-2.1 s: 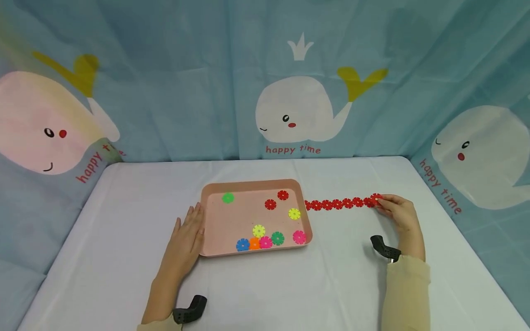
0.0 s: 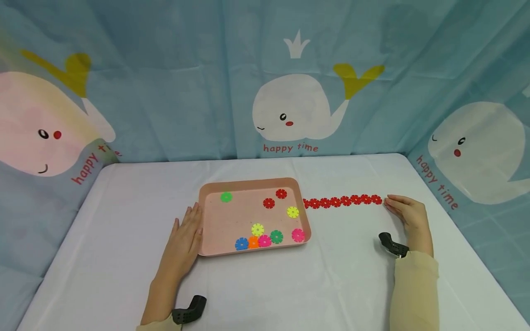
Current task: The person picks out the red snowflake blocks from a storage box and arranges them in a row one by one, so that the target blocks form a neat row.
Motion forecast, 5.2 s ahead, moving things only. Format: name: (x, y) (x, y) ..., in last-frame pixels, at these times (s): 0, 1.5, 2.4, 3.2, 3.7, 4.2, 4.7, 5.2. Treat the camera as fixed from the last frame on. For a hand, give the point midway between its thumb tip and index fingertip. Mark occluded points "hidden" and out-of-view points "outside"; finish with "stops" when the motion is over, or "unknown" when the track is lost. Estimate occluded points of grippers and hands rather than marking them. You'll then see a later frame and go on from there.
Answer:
red snowflake block: (268, 203) (268, 203) (268, 203) (266, 204) (266, 205) (276, 197) (302, 194) (307, 193)
right hand: (384, 197) (289, 190) (261, 198) (260, 206) (261, 203) (276, 193) (298, 190) (304, 191)

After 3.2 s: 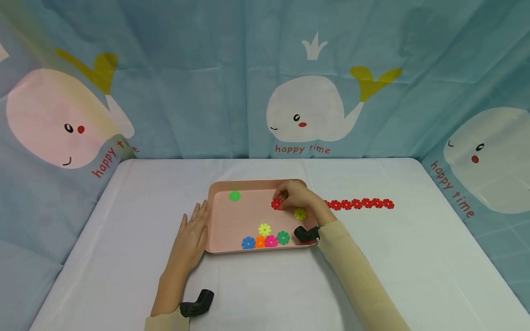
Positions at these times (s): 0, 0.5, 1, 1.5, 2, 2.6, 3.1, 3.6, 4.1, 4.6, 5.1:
red snowflake block: (277, 204) (277, 205) (288, 197) (314, 195) (319, 194) (332, 194) (349, 192) (370, 190) (394, 196) (402, 203) (399, 203)
right hand: (271, 206) (272, 203) (288, 193) (309, 191) (316, 192) (330, 192) (348, 189) (370, 188) (396, 195) (405, 203) (404, 202)

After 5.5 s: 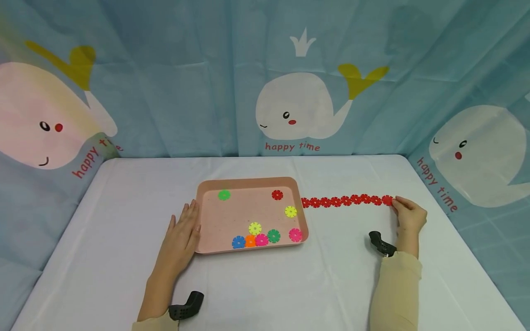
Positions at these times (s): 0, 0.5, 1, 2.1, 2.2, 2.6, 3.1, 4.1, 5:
red snowflake block: (277, 195) (277, 195) (277, 195) (277, 195) (277, 195) (277, 195) (277, 195) (271, 201) (293, 193)
right hand: (394, 198) (395, 195) (377, 187) (311, 185) (305, 185) (281, 186) (272, 190) (266, 201) (291, 193)

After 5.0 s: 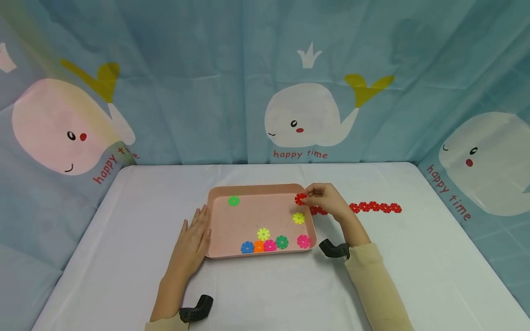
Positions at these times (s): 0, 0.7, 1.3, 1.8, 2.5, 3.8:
red snowflake block: (301, 199) (320, 202) (337, 199) (358, 199) (374, 200) hidden
right hand: (298, 199) (319, 201) (337, 199) (358, 199) (376, 200) unknown

